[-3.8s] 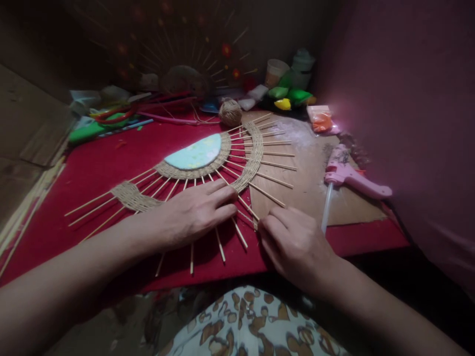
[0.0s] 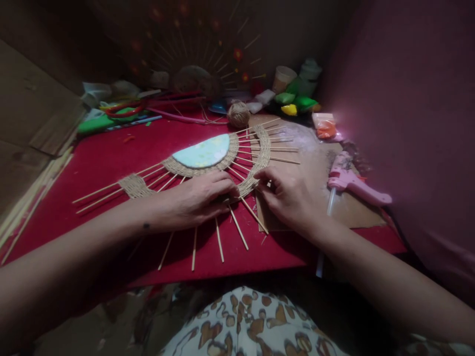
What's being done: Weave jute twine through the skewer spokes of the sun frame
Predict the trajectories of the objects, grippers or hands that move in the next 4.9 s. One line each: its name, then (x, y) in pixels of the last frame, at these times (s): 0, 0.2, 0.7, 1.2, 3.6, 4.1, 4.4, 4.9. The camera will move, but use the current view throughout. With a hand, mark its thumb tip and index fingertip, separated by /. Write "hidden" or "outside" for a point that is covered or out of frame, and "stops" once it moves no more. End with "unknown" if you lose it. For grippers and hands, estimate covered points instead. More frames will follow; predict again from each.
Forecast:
pink hot glue gun: (349, 180) (349, 180) (349, 180) hidden (304, 200) (351, 195) (356, 181) (352, 188)
short jute twine strand: (251, 190) (251, 188) (257, 184) stops
left hand: (230, 207)/(237, 205) (245, 194)/(241, 197) (252, 186)/(248, 188) (251, 184)/(248, 189) (246, 182)/(247, 188) (249, 182)/(249, 187) stops

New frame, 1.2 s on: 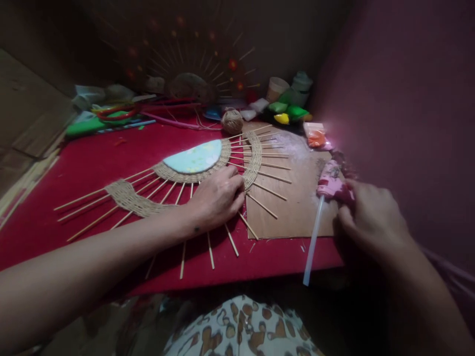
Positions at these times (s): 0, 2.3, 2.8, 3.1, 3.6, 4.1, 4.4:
pink hot glue gun: hidden (293, 208) (339, 204) (344, 189) (338, 197) stops

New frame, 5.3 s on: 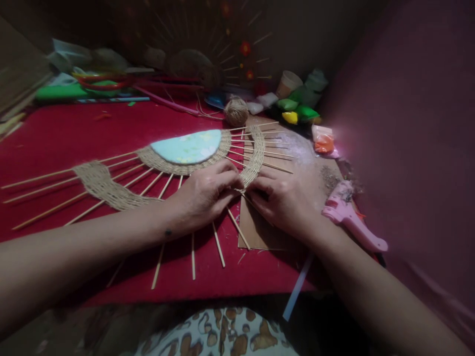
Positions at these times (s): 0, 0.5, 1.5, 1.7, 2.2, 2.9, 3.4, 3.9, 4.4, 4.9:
left hand: (239, 190)/(243, 191) (234, 180)/(234, 184) (222, 177)/(226, 183) (222, 177)/(226, 184) (221, 170)/(220, 174) (147, 107)/(140, 118) (124, 88)/(120, 96) (174, 145)/(160, 149) (197, 189)/(193, 192) (198, 190)/(194, 193)
right hand: (250, 190)/(247, 198) (252, 194)/(247, 203) (251, 199)/(239, 200) (252, 199)/(238, 201) (264, 189)/(252, 187) (258, 192)/(252, 194) (235, 195)/(231, 202) (218, 201)/(204, 198) (214, 201)/(205, 200) (216, 202)/(208, 202)

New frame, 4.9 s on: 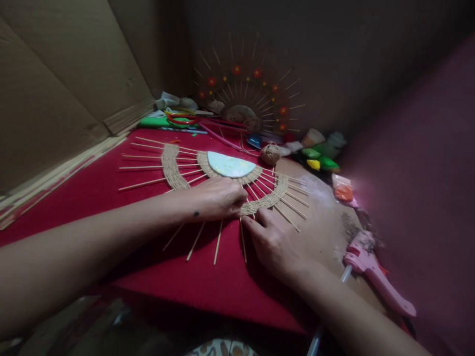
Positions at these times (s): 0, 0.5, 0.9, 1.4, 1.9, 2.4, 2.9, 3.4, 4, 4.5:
ball of jute twine: (270, 154) (270, 154) (270, 154) (270, 154) (270, 154) (270, 154) (269, 151) (278, 126) (284, 108) (231, 139)
left hand: (237, 211)/(233, 212) (240, 194)/(237, 196) (240, 200)/(243, 197) (231, 149)/(222, 154) (223, 140)/(213, 152) (226, 160)/(223, 162) (220, 158)/(220, 161) (219, 157)/(219, 160) (218, 156)/(218, 161) (245, 155)/(243, 123)
right hand: (254, 225)/(244, 223) (258, 225)/(243, 217) (254, 227)/(238, 220) (277, 212)/(277, 219) (284, 211)/(285, 225) (287, 147)/(286, 147) (263, 142)/(263, 143) (279, 110)/(278, 111) (302, 70)/(302, 69) (260, 71)/(255, 72)

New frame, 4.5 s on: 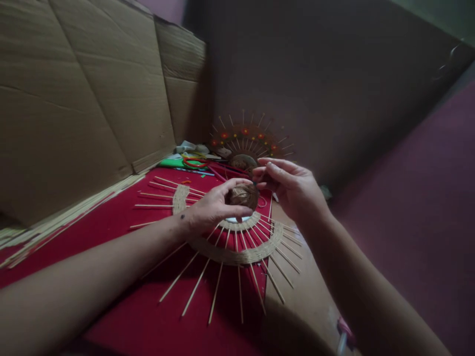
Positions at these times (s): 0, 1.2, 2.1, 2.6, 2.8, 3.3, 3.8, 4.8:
ball of jute twine: (243, 198) (257, 234) (304, 206) (297, 177) (284, 182) (276, 187) stops
left hand: (252, 212)/(251, 182) (259, 230)/(264, 233) (233, 177)/(225, 183) (197, 142)/(186, 146) (215, 156)/(209, 162) (256, 205)/(250, 206) (253, 204)/(247, 206) (242, 227)/(247, 225)
right hand: (270, 162)/(265, 158) (256, 246)/(257, 220) (310, 196)/(312, 197) (308, 177)/(310, 174) (304, 176)/(307, 171) (257, 217)/(250, 203) (342, 294)/(334, 271) unknown

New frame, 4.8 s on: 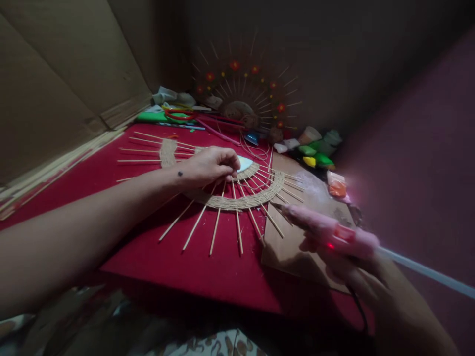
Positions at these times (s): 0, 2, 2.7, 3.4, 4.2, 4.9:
left hand: (235, 174)/(240, 171) (238, 158)/(242, 158) (249, 165)/(264, 147) (236, 178)/(239, 180) (233, 195)/(236, 200) (234, 202)/(230, 205)

